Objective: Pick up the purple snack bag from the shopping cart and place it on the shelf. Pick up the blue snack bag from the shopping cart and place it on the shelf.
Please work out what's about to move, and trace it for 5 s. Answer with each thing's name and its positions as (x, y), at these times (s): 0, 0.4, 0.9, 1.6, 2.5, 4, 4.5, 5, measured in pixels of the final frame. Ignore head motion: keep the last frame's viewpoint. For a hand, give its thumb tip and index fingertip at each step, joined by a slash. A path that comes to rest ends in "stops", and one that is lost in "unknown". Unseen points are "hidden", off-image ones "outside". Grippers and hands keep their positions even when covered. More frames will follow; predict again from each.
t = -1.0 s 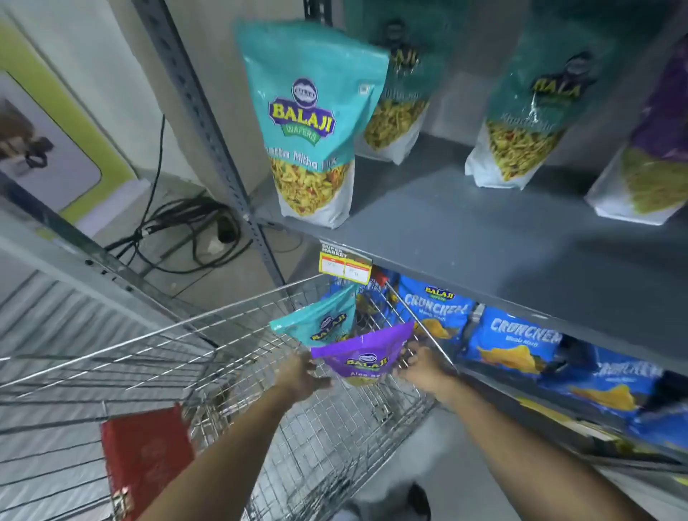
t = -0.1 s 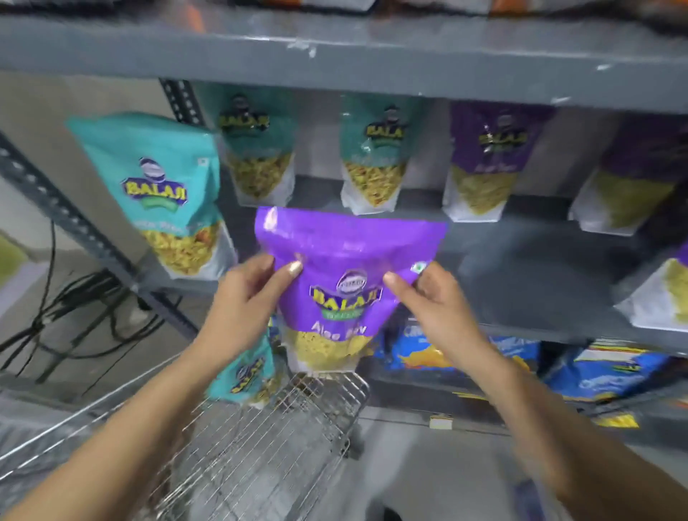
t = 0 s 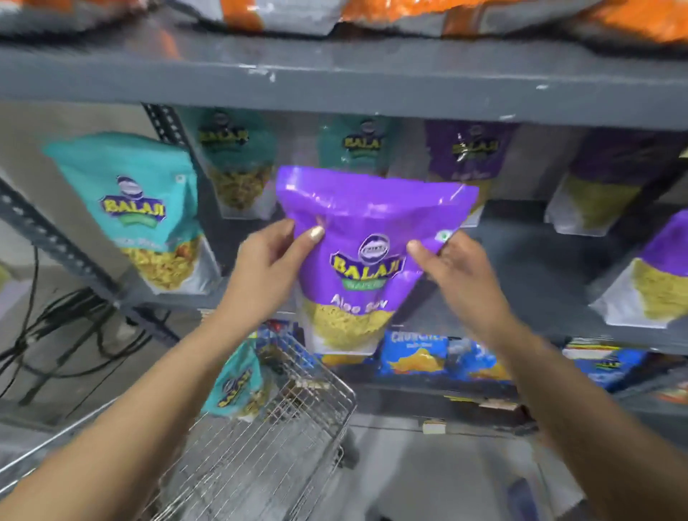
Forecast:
purple Balaji Aloo Sev snack bag: (362, 263) (499, 219) (505, 207) stops
teal Balaji Khatta Mitha snack bag: (237, 385) (237, 385) (234, 386) (230, 389) (215, 394) (339, 201) (321, 222) (317, 222)
left hand: (319, 230)/(318, 255) (463, 188)/(460, 205) (462, 197)/(448, 199) (211, 418)/(188, 419) (160, 371)/(174, 362) (320, 262)/(316, 244) (301, 289)/(298, 272) (302, 287)/(285, 256)
right hand: (409, 247)/(408, 246) (552, 194)/(569, 203) (558, 186)/(581, 184) (271, 378)/(273, 374) (259, 360)/(252, 348) (343, 275)/(355, 245) (322, 295)/(342, 259) (326, 297)/(341, 259)

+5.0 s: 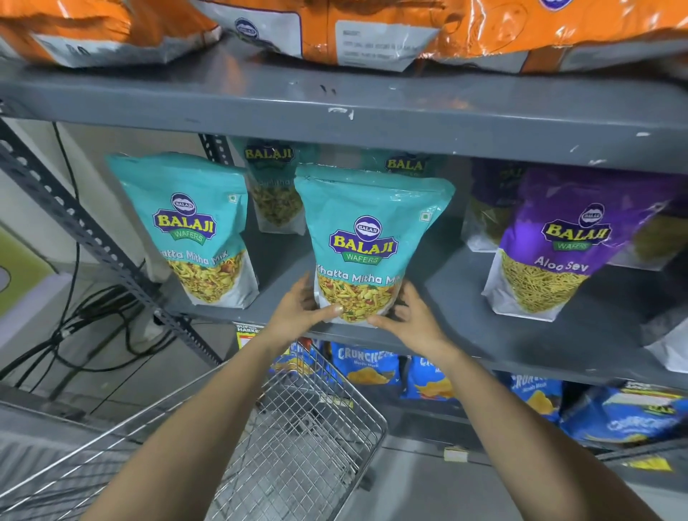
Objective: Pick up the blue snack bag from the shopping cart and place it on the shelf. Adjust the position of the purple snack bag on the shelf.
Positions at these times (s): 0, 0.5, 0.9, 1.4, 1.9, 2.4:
purple Balaji Aloo Sev snack bag: (564, 242) (564, 242) (564, 240) (563, 264) stops
left hand: (341, 309)/(323, 275) (416, 316)/(417, 311) (519, 304)/(475, 275) (525, 330)/(501, 314) (525, 335)/(501, 316) (521, 335)/(498, 314)
right hand: (366, 321)/(382, 282) (499, 331)/(504, 322) (537, 318)/(563, 273) (532, 341)/(553, 300) (532, 344)/(555, 300) (532, 346)/(555, 301)

